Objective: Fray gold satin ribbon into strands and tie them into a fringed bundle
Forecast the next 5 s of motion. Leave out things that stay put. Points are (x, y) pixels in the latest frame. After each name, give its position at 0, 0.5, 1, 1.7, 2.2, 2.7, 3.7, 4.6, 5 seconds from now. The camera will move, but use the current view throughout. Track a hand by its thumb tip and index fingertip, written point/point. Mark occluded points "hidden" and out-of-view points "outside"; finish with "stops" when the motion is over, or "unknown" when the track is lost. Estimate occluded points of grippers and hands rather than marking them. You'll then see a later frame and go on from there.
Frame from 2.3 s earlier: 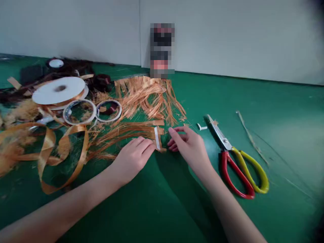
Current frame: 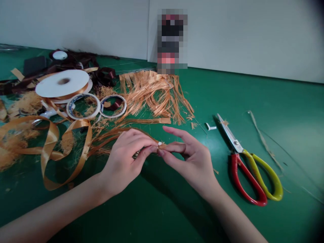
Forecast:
frayed gold ribbon bundle with white tape strip: (145, 138) (146, 137) (145, 133) (146, 135) (146, 137) (147, 143) (149, 150) (145, 137) (146, 142)
left hand: (154, 145)/(158, 148) (152, 146)/(157, 146) (154, 151)/(157, 149) (151, 146)/(154, 149) (152, 145)/(155, 148) (153, 146)/(156, 150) (154, 145)/(158, 148) (155, 153)/(158, 149) (155, 149)/(158, 150)
right hand: (160, 153)/(162, 129) (162, 150)/(163, 129) (162, 154)/(155, 135) (160, 154)/(160, 135) (160, 153)/(163, 135) (162, 153)/(166, 135) (165, 149)/(166, 130) (165, 154)/(163, 142) (165, 152)/(169, 140)

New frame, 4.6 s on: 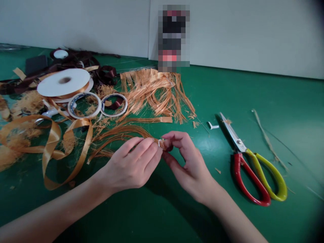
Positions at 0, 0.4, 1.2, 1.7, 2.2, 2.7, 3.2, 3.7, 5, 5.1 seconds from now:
frayed gold ribbon bundle with white tape strip: (146, 136) (147, 141) (146, 133) (146, 133) (146, 133) (146, 133) (146, 132) (146, 132) (139, 144) (139, 144)
left hand: (157, 152)/(159, 148) (156, 148)/(159, 149) (157, 154)/(161, 143) (155, 144)/(160, 145) (154, 146)/(157, 147) (149, 145)/(157, 146) (151, 149)/(153, 147) (151, 145)/(155, 147) (157, 154)/(161, 140) (150, 141)/(149, 141)
right hand: (166, 154)/(164, 141) (167, 151)/(170, 139) (165, 150)/(171, 134) (165, 150)/(171, 138) (164, 151)/(166, 143) (164, 153)/(164, 147) (164, 154)/(158, 151) (162, 152)/(163, 149) (205, 126)/(224, 119) (219, 126)/(240, 117)

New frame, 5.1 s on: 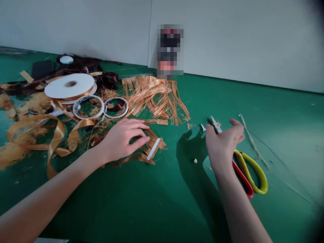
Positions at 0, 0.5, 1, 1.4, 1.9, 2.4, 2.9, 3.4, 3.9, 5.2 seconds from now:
left hand: (149, 139)/(148, 139) (79, 79)/(105, 99) (144, 192)/(153, 164) (158, 148)/(160, 133) (161, 149)/(160, 128) (162, 144)/(163, 125) (160, 143)/(163, 124) stops
right hand: (209, 128)/(226, 120) (225, 129)/(229, 118) (184, 138)/(183, 126) (189, 121)/(191, 119) (162, 136)/(160, 138) (165, 132)/(164, 133) (165, 134)/(157, 139) (163, 133)/(157, 140) (158, 135)/(158, 142) (160, 135)/(157, 141)

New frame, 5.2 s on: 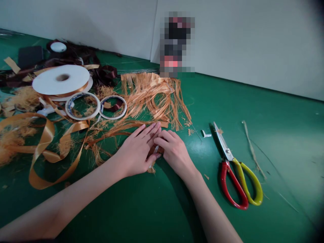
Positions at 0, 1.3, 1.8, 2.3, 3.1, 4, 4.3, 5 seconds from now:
frayed gold ribbon bundle with white tape strip: (137, 146) (137, 146) (137, 146) (137, 146) (137, 146) (140, 143) (142, 150) (144, 146)
right hand: (160, 142)/(155, 148) (165, 135)/(163, 136) (165, 140)/(157, 145) (164, 143)/(157, 147) (164, 143)/(158, 148) (168, 135)/(162, 137) (183, 134)/(183, 125) (162, 159)/(156, 164)

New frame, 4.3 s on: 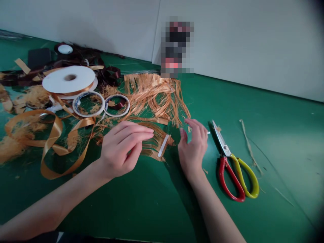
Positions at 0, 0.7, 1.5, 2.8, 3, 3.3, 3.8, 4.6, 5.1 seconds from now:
frayed gold ribbon bundle with white tape strip: (147, 141) (148, 140) (153, 139) hidden (195, 171) (175, 164) (172, 153) (163, 147) (160, 149)
left hand: (140, 139)/(155, 138) (158, 151)/(166, 137) (156, 143)/(162, 135) unknown
right hand: (184, 130)/(183, 122) (163, 152)/(158, 158) (166, 150)/(161, 152) unknown

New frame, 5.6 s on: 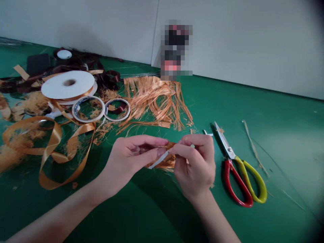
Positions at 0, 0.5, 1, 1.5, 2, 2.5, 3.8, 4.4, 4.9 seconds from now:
frayed gold ribbon bundle with white tape strip: (165, 159) (162, 149) (164, 149) (164, 147) stops
left hand: (161, 149)/(166, 143) (158, 147)/(172, 149) (158, 147)/(167, 145) (161, 151)/(169, 146) (160, 147)/(169, 148) (161, 145)/(169, 144) stops
right hand: (180, 144)/(170, 153) (165, 146)/(165, 150) stops

